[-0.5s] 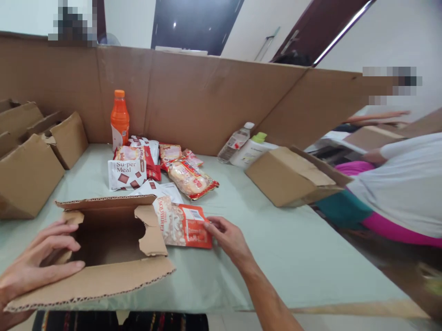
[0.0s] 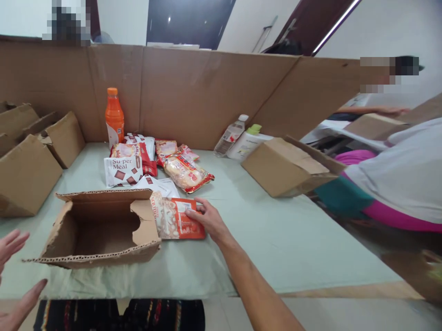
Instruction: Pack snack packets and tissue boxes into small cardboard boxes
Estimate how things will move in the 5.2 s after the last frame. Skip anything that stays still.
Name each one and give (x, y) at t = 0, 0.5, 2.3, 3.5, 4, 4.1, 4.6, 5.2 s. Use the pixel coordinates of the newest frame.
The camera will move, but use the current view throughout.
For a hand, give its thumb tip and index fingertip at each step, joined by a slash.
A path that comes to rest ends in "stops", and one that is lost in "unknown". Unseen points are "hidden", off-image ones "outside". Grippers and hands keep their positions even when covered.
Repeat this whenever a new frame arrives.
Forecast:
cardboard box with shiny tape: (100, 230) (100, 230) (114, 244) hidden hidden hidden (132, 258) (130, 251)
orange Squirrels snack packet: (180, 219) (226, 258) (104, 226) (133, 250) stops
white Super Meal packet: (146, 185) (146, 185) (146, 185) (146, 185) (144, 185) (170, 166) (118, 248) (132, 241)
right hand: (185, 210)/(189, 202) (249, 254)/(244, 243) (107, 228)/(110, 223) (172, 202)/(159, 191) (168, 188)/(159, 187) (184, 174)/(176, 177) (156, 237)/(136, 246) (172, 208)/(159, 210)

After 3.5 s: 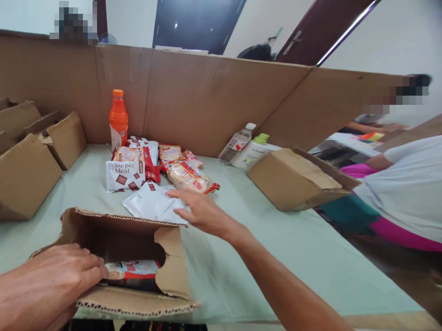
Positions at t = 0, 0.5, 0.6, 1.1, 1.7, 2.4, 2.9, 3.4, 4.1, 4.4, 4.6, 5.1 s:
cardboard box with shiny tape: hidden hidden hidden (132, 275) (130, 266) (135, 275) (141, 275) (136, 278) (142, 265) (139, 257) (136, 258) (141, 269)
white Super Meal packet: (146, 202) (146, 192) (177, 175) (120, 267) (133, 255) (133, 255) (133, 255) hidden hidden hidden hidden hidden
white Super Meal packet: (173, 211) (173, 211) (173, 211) (173, 211) (173, 211) (165, 205) (214, 195) (119, 248) (128, 247) stops
white Super Meal packet: (126, 175) (126, 175) (126, 175) (126, 175) (126, 175) (126, 175) (126, 175) (126, 175) (126, 175) (122, 180) (124, 185) (188, 164)
right hand: (177, 213)/(163, 200) (172, 196)/(162, 195) (191, 183)/(182, 186) (161, 256)/(139, 265) (180, 223)/(165, 225) (166, 209)/(176, 196) (208, 198)/(212, 190) (144, 256)/(127, 275) (155, 184)/(149, 184) (132, 182)/(127, 165) (131, 180)/(127, 172) (175, 208)/(164, 205)

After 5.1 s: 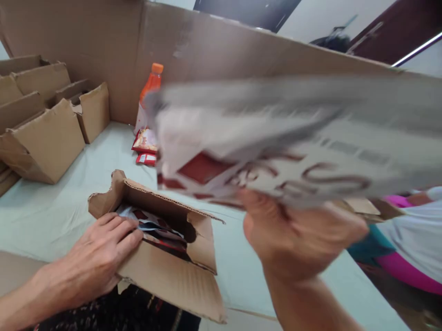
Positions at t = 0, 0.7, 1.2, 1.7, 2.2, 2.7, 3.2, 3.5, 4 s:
cardboard box with shiny tape: (162, 244) (162, 247) (169, 235) (168, 222) (164, 221) (159, 219) (246, 249) (381, 291) (386, 254)
white Super Meal packet: (290, 143) (145, 216) (155, 217) hidden hidden hidden hidden hidden hidden
left hand: (113, 258)/(142, 242) (109, 259)/(141, 242) (111, 243)/(112, 199) (124, 211)/(131, 185) (129, 213)/(137, 195) (118, 210)/(128, 207) (215, 230)/(240, 227) (297, 251)/(325, 234) (263, 282)/(274, 271)
right hand: (226, 193)/(217, 187) (160, 228)/(151, 223) (192, 193)/(178, 184) (217, 224)/(192, 210) (192, 250)/(179, 221) (178, 275)/(168, 228) (274, 302)/(264, 263) outside/(412, 303) (419, 283)/outside

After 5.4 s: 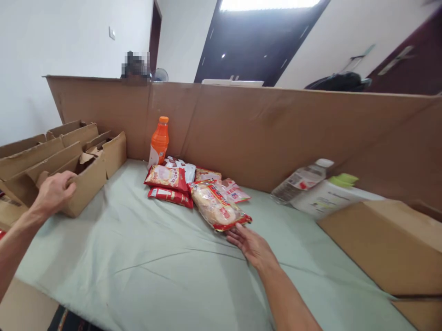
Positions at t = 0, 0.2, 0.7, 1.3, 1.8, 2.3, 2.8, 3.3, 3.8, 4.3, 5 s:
small cardboard box: (77, 182) (130, 206) (177, 245) (180, 235) (178, 236) (171, 248) (181, 248) (183, 240) (182, 243) (178, 240) (218, 266)
rice cracker bag with red trim: (218, 206) (222, 206) (242, 237) (236, 239) (243, 239) (286, 173) (167, 241) (182, 235) hidden hidden hidden
left hand: (74, 177)/(81, 178) (100, 219)/(107, 225) (124, 258)/(139, 266) (131, 252)/(147, 256) (136, 248)/(146, 255) (139, 245)/(145, 252) (144, 247)/(150, 248) (141, 239)/(150, 228) (145, 226)/(152, 209) (145, 225)/(157, 221) (177, 259)/(195, 241)
right hand: (230, 221)/(234, 224) (231, 219)/(237, 225) (254, 251)/(260, 260) (245, 234)/(249, 230) (239, 238)/(241, 234) (255, 215)/(246, 204) (190, 243)/(185, 248) (223, 223)/(215, 222) (225, 245)/(201, 229) (201, 289)/(193, 232) (261, 329)/(235, 267)

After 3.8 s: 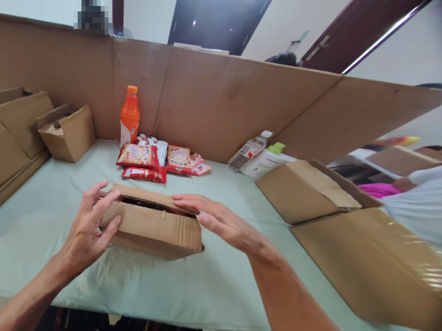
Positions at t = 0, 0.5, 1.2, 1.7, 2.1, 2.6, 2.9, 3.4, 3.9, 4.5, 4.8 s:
small cardboard box: (152, 222) (149, 220) (183, 235) (275, 224) (284, 180) (278, 188) stops
cardboard box with torn flaps: (68, 133) (68, 133) (68, 133) (68, 133) (68, 133) (68, 133) (68, 133) (76, 139) (129, 265) (169, 291) (161, 260)
left hand: (113, 213)/(119, 193) (114, 211)/(127, 205) (149, 237)/(164, 217) (242, 200)/(257, 190) (217, 229)/(220, 217) (200, 256)/(205, 240) (124, 194)/(126, 183) (66, 129)/(65, 125) (53, 262)/(68, 270) (89, 300)/(106, 293) (98, 288)/(113, 283)
right hand: (189, 216)/(170, 205) (171, 258)/(163, 209) (216, 275)/(198, 232) (285, 239)/(295, 215) (280, 187)/(296, 176) (252, 201)/(254, 194) (192, 222)/(188, 215) (192, 220)/(189, 213) (192, 218)/(189, 216) outside/(225, 251) (231, 313)/(221, 231)

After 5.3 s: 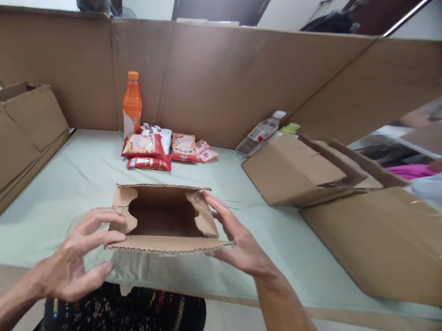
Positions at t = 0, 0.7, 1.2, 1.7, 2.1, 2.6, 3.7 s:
red snack packet: (143, 145) (143, 145) (143, 145) (143, 145) (148, 143) (195, 182) (287, 134)
left hand: (108, 250)/(126, 240) (150, 261)/(124, 241) (103, 233)/(126, 224) (104, 235)/(127, 230) (108, 232)/(128, 228) unknown
right hand: (208, 248)/(202, 199) (183, 217)/(187, 223) (210, 212)/(198, 199) (178, 153)/(179, 155) (160, 147)/(162, 151) (224, 197)/(224, 194) (255, 164)/(245, 171)

